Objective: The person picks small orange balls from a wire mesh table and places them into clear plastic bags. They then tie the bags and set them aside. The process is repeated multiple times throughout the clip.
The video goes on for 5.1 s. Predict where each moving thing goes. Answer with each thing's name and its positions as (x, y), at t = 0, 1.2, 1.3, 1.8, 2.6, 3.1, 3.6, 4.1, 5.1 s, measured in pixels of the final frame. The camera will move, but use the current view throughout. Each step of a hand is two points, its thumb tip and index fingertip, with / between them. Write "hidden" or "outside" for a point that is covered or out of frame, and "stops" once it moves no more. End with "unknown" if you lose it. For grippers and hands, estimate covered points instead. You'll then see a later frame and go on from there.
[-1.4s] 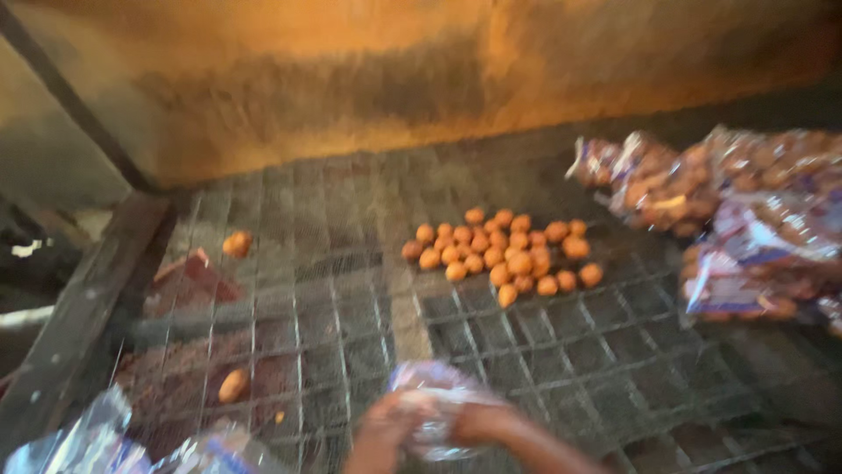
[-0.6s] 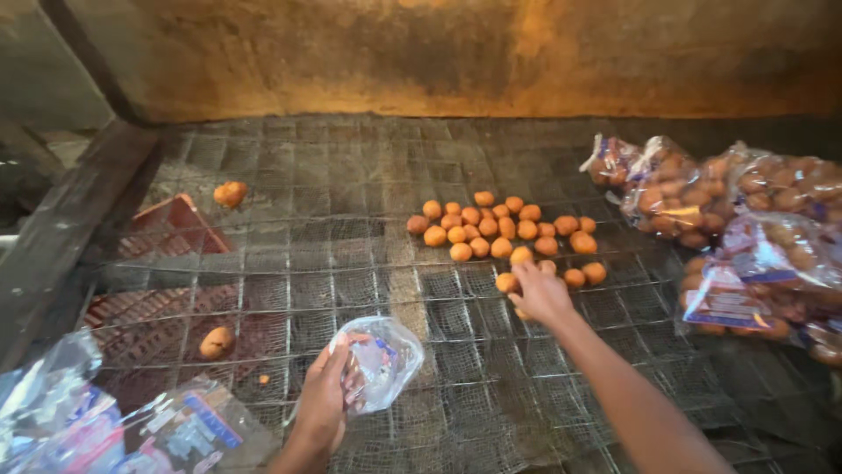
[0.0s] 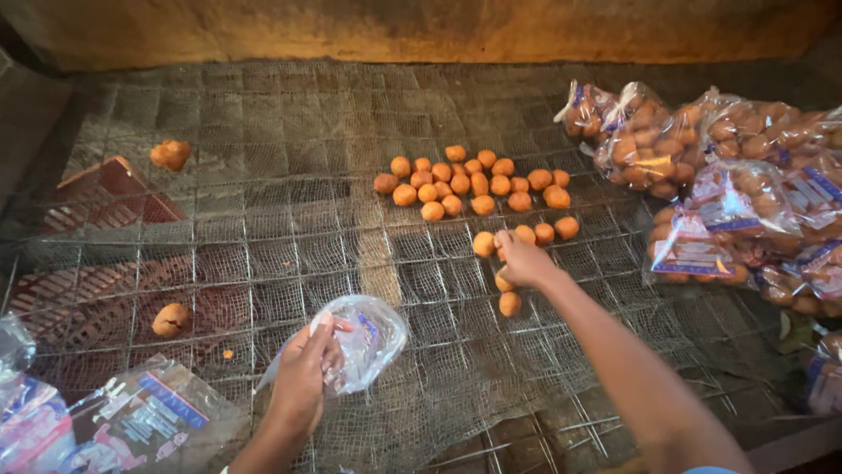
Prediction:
clear printed plastic bag: (358, 342) (356, 333) (359, 334) (362, 335) (326, 329) (345, 331) (348, 331) (346, 330) (307, 341)
handful of orange balls: (503, 261) (349, 323) (347, 324) (345, 323) hidden hidden hidden hidden hidden
handful of orange balls: (537, 234) (537, 234) (520, 231) (512, 232) (332, 330) (337, 337) (336, 338) (337, 342) hidden
handful of orange balls: (450, 203) (450, 203) (450, 203) (450, 203) (450, 203) (435, 186) (451, 194) (437, 200) (317, 304)
left hand: (326, 321)/(348, 331) (315, 314)/(333, 319) (318, 317)/(330, 305) (323, 321)/(336, 299) (291, 315)/(309, 307) (315, 318)/(332, 313) (320, 316)/(333, 303) (319, 316)/(335, 306) (281, 313)/(306, 310)
right hand: (504, 270)/(499, 240) (456, 245)/(454, 247) (501, 216)/(524, 206) (484, 246)/(499, 218) (359, 308)/(354, 294) (409, 217)/(418, 178) (434, 211)/(441, 182) (425, 209)/(432, 188) (313, 323)/(321, 292)

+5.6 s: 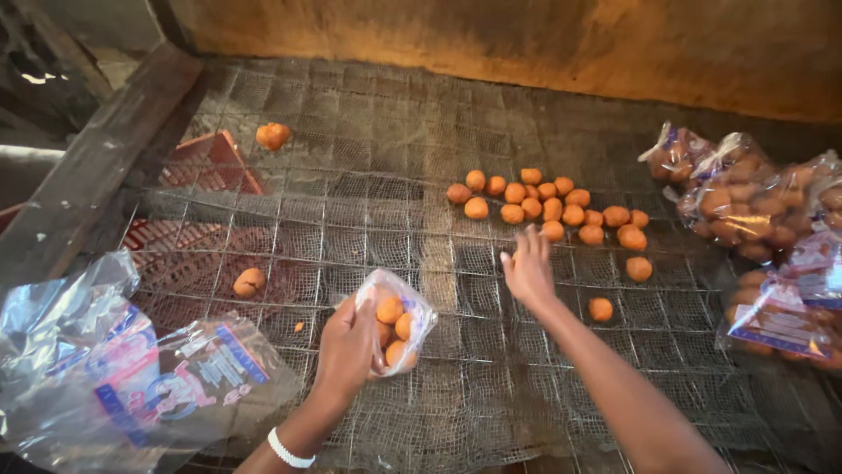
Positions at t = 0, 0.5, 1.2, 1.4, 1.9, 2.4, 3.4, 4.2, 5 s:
clear printed plastic bag: (395, 323) (400, 321) (405, 323) (408, 321) (399, 318) (438, 306) (480, 361) (468, 355) (450, 359)
handful of orange balls: (392, 313) (401, 307) (408, 301) (409, 298) hidden hidden hidden hidden hidden
handful of orange balls: hidden (527, 216) (563, 223) (514, 244) (400, 312) hidden hidden hidden hidden
left hand: (369, 298)/(388, 302) (376, 300)/(389, 311) (379, 305)/(391, 321) (383, 303)/(396, 319) (378, 306)/(391, 298) (345, 324)/(366, 291) (466, 429)/(434, 427) (430, 382)/(432, 366) (391, 299)/(414, 304)
right hand: (503, 253)/(514, 237) (516, 223)/(504, 200) (537, 241)/(555, 212) (526, 250)/(492, 243) (409, 325)/(410, 286) (501, 259)/(490, 246) (562, 306)/(552, 296) (555, 305)/(540, 299) (496, 327)/(491, 328)

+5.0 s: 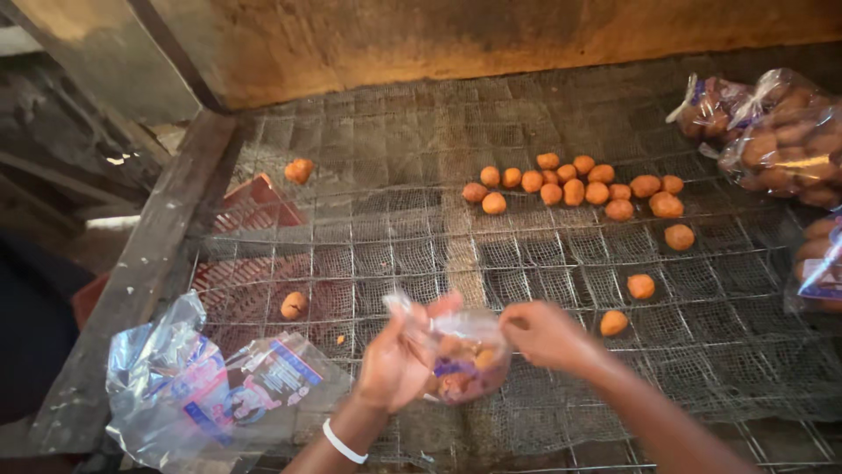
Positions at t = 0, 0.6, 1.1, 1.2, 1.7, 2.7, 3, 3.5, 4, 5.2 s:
clear printed plastic bag: (466, 358) (456, 369) (453, 371) (452, 376) (457, 381) (454, 373) (451, 376) (462, 376) (459, 375) (458, 382)
left hand: (400, 308)/(422, 310) (413, 325)/(413, 323) (474, 373)/(457, 323) (481, 378)/(479, 344) (456, 348)/(470, 345) (441, 357)/(443, 346) (440, 345)/(438, 336) (438, 369)/(431, 364) (463, 353)/(460, 346) (442, 359)/(451, 348)
right hand: (510, 321)/(506, 323) (460, 369)/(447, 332) (469, 364)/(461, 355) (457, 380)/(447, 372) (478, 350)/(474, 346) (460, 350)/(456, 345) (449, 356)/(449, 358) (488, 335)/(502, 333) (465, 346)/(480, 349) (474, 352)/(461, 339)

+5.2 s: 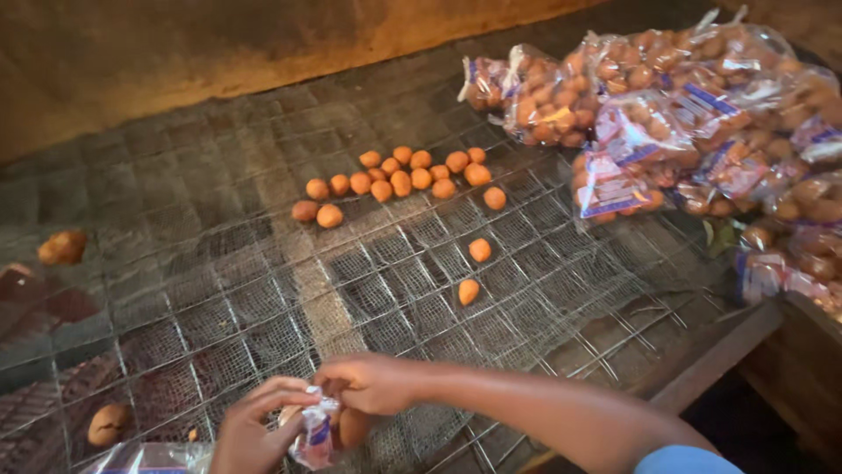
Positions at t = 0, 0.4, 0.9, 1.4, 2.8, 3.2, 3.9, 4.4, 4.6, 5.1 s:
clear printed plastic bag: (326, 432) (358, 424) (323, 428) (320, 460) hidden hidden hidden hidden hidden hidden
clear printed plastic bag: (145, 461) (145, 461) (145, 461) (145, 461) outside outside (290, 365) (304, 344) (305, 360) (319, 353)
left hand: (305, 413)/(310, 397) (316, 396)/(310, 376) (284, 397)/(293, 390) (275, 406)/(279, 392) (210, 419)/(213, 414) (280, 399)/(314, 359) (280, 382)/(294, 355) (249, 372)/(254, 346) (253, 373)/(268, 357) (278, 373)/(277, 375)
right hand: (330, 395)/(313, 387) (321, 376)/(324, 388) (339, 375)/(343, 370) (340, 426)/(326, 408) (392, 382)/(367, 340) (390, 355)/(378, 330) (426, 259)/(408, 252) (433, 243)/(424, 238) (441, 246)/(429, 240) (439, 245)/(429, 239)

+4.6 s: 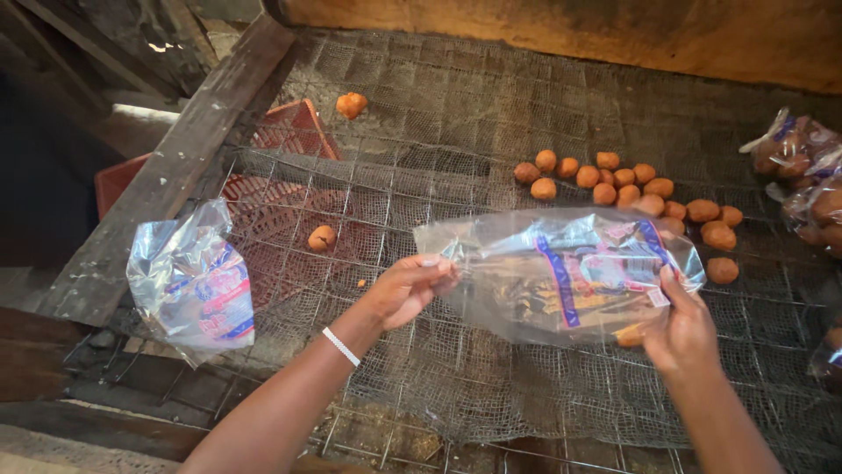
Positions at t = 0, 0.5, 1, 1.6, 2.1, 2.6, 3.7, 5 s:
clear printed plastic bag: (559, 274) (563, 278) (547, 273) (517, 318) (526, 319) (505, 297) (473, 343) (447, 312)
handful of orange balls: (717, 221) (717, 221) (717, 221) (717, 221) (717, 221) (717, 221) (714, 219) (463, 339)
left hand: (442, 266)/(456, 262) (456, 279)/(452, 280) (483, 301)/(467, 300) (476, 312)/(474, 299) (475, 326)/(493, 301) (501, 379)/(532, 364) (455, 309)/(462, 308) (456, 300)/(466, 294)
right hand: (666, 273)/(654, 259) (659, 271)/(648, 260) (573, 301)/(606, 273) (564, 303)/(569, 302) (477, 362)/(471, 348) (461, 303)/(461, 298) (682, 224)/(704, 213) (472, 303)/(465, 294)

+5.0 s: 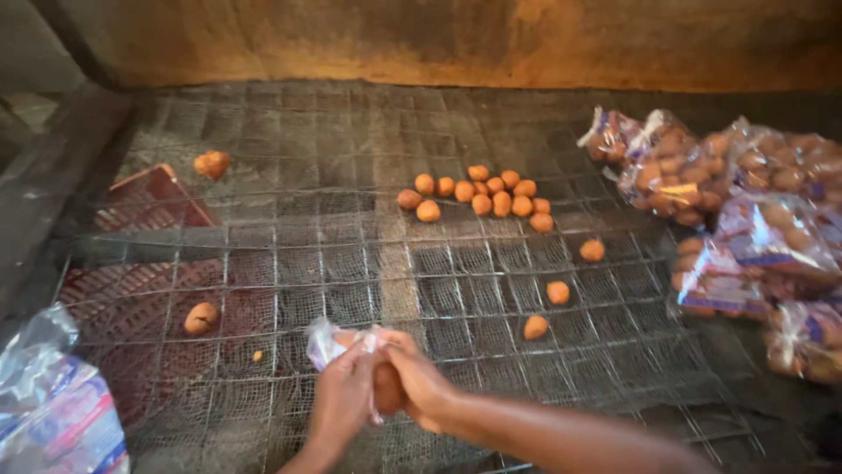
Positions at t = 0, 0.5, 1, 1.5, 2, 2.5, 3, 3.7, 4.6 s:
clear printed plastic bag: (358, 366) (376, 360) (374, 363) (379, 360) (381, 357) (375, 355) (368, 354) (372, 346) (355, 353)
handful of orange balls: (385, 384) (371, 357) (371, 357) (371, 356) (370, 357) (355, 357) hidden hidden hidden
small orange ball: (535, 327) (535, 327) (535, 327) (532, 323) (460, 351) hidden hidden hidden hidden
small orange ball: (558, 292) (558, 292) (587, 252) (547, 292) (449, 342) hidden hidden hidden hidden
small orange ball: (592, 250) (592, 250) (603, 248) (556, 304) (475, 334) hidden hidden hidden hidden
handful of orange balls: (421, 198) (421, 198) (421, 198) (421, 198) (421, 198) (421, 198) (417, 198) (398, 263) (347, 343)
left hand: (368, 348)/(378, 337) (342, 337)/(357, 321) (346, 338)/(364, 325) (352, 337)/(371, 324) (357, 331)/(375, 317) (337, 328)/(352, 308) (350, 329)/(361, 312) (340, 318)/(360, 319) (324, 322)/(340, 310)
right hand: (385, 345)/(378, 336) (492, 285)/(494, 275) (586, 267)/(587, 245) (544, 328)/(527, 308) (475, 353)/(437, 338) (403, 301)/(399, 298) (401, 217)/(411, 195) (430, 241)/(395, 250) (429, 204)/(438, 168)

